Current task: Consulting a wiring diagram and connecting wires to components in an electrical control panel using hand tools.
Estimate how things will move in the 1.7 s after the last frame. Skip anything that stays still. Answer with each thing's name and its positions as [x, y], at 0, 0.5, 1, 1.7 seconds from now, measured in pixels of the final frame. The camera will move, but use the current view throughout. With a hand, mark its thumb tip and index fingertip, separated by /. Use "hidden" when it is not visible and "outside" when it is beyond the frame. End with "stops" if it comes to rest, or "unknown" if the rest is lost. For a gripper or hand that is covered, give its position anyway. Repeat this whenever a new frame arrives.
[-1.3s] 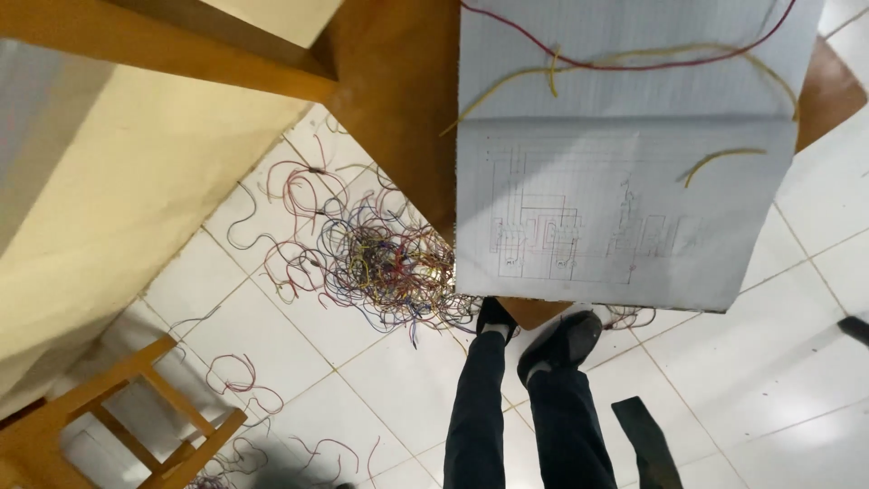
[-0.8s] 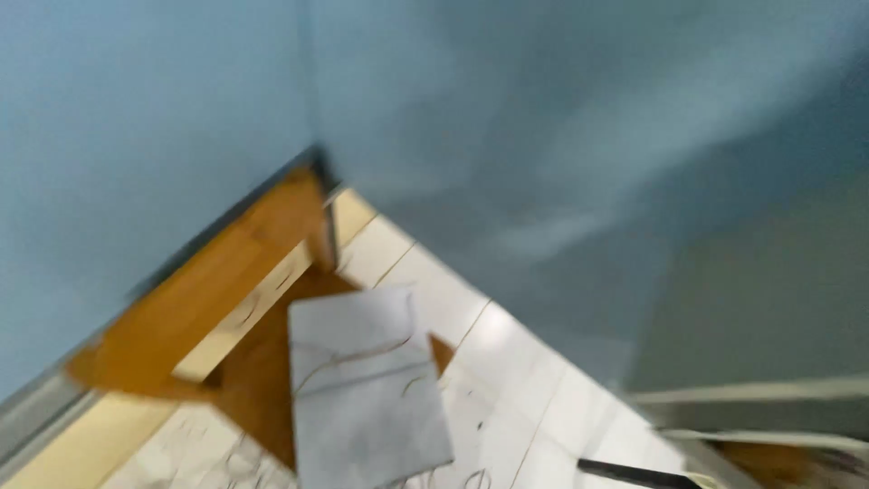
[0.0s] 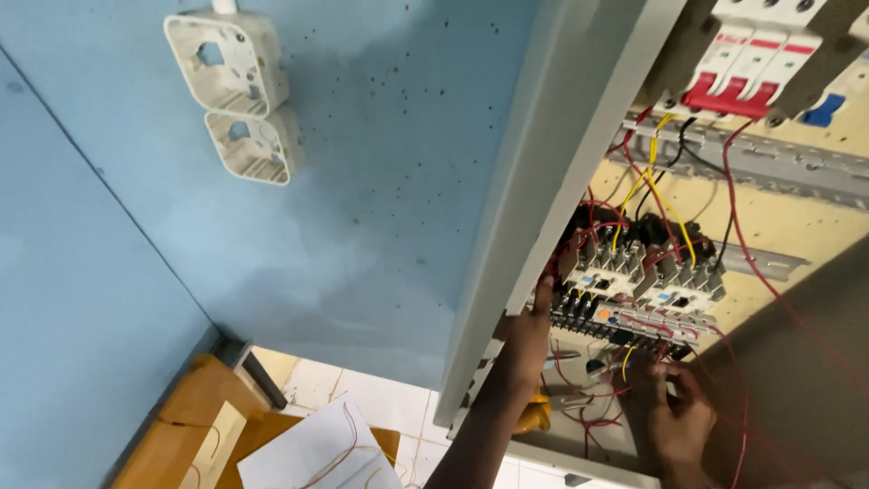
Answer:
left hand: [546, 283]/[543, 305] [536, 292]/[538, 262] [529, 295]/[529, 263] [535, 400]/[523, 363]

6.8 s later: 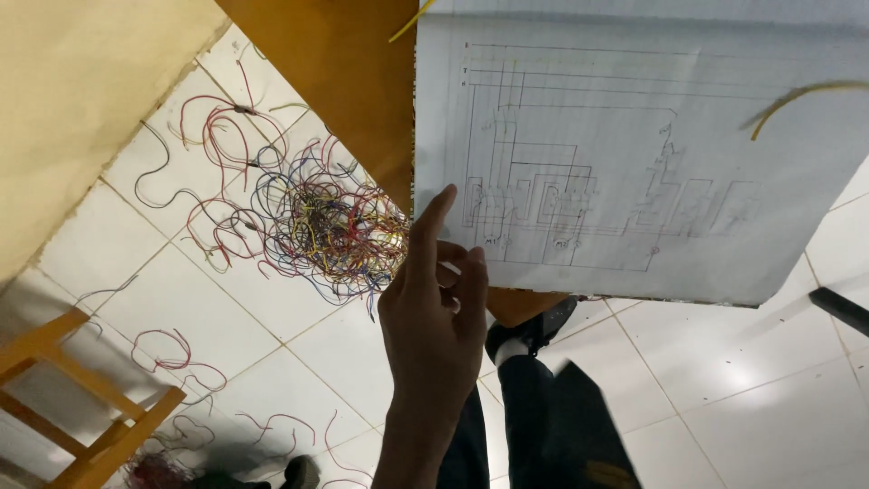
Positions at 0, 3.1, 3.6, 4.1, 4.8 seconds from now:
left hand: [474, 251]/[450, 196] [486, 359]/[486, 278] unknown

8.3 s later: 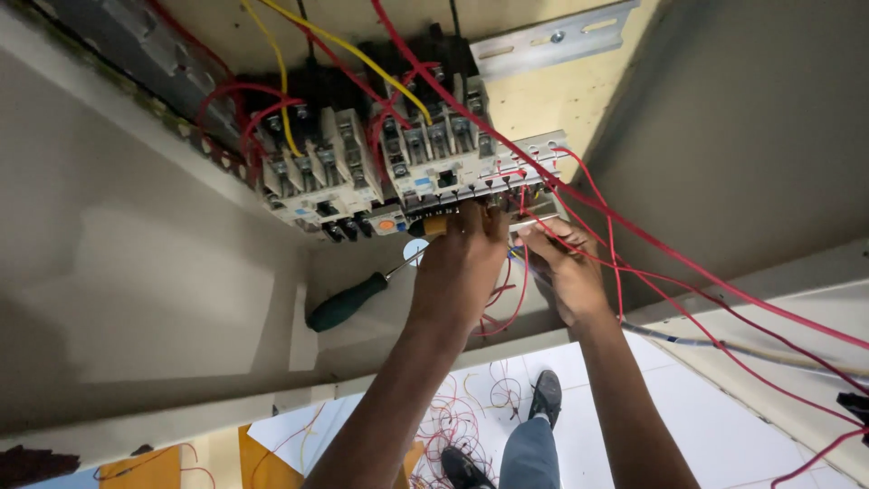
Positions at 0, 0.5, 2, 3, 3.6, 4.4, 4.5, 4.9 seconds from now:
yellow-handled long-nose pliers: [500, 228] [499, 232] [511, 243] [514, 238] [521, 242] [512, 248] stops
thin red wire: [525, 272] [535, 280] [525, 264] [536, 285] [521, 290] [537, 285] [535, 283] [534, 277]
left hand: [481, 235]/[485, 220] [492, 226]/[492, 225] [492, 239]/[504, 214] [490, 248]/[507, 212] [520, 251]/[519, 211] [499, 263]/[514, 220] [498, 262]/[515, 219] [495, 255]/[510, 216]
right hand: [518, 232]/[517, 234] [517, 230]/[517, 231] [524, 229]/[530, 234] [526, 229]/[522, 221] [536, 231]/[532, 232] [541, 201]/[542, 188] [527, 200]/[533, 188] [522, 202]/[525, 193]

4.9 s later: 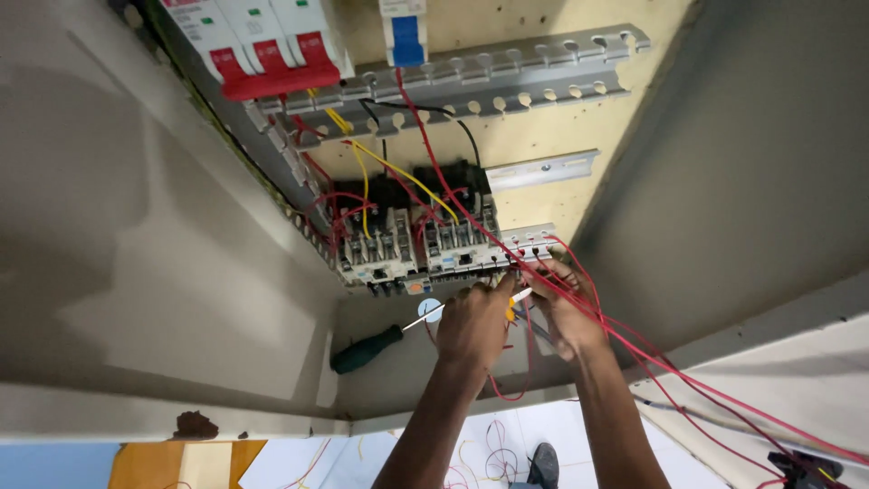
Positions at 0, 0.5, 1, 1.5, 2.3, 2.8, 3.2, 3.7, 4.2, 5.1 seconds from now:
yellow-handled long-nose pliers: [511, 308] [506, 305] [510, 310] [491, 324] [500, 311] [477, 315] [434, 351] [457, 375] [451, 358] [407, 468]
thin red wire: [528, 337] [523, 331] [528, 339] [518, 345] [516, 326] [523, 308] [521, 274] [489, 310] [483, 320] [443, 375]
left hand: [496, 316]/[511, 284] [491, 314]/[506, 277] [496, 325]/[515, 290] [485, 336]/[496, 304] [473, 310]/[490, 292] [467, 316]/[477, 290] [435, 372]/[438, 330] [492, 371]/[483, 356] [481, 347]/[467, 332] [428, 450]/[420, 442]
right hand: [520, 273]/[524, 266] [524, 273]/[525, 265] [531, 280]/[533, 277] [529, 294]/[527, 277] [526, 263]/[524, 270] [531, 263]/[524, 253] [529, 261]/[522, 254] [490, 288]/[494, 255] [485, 291]/[492, 265] [458, 329]/[460, 307]

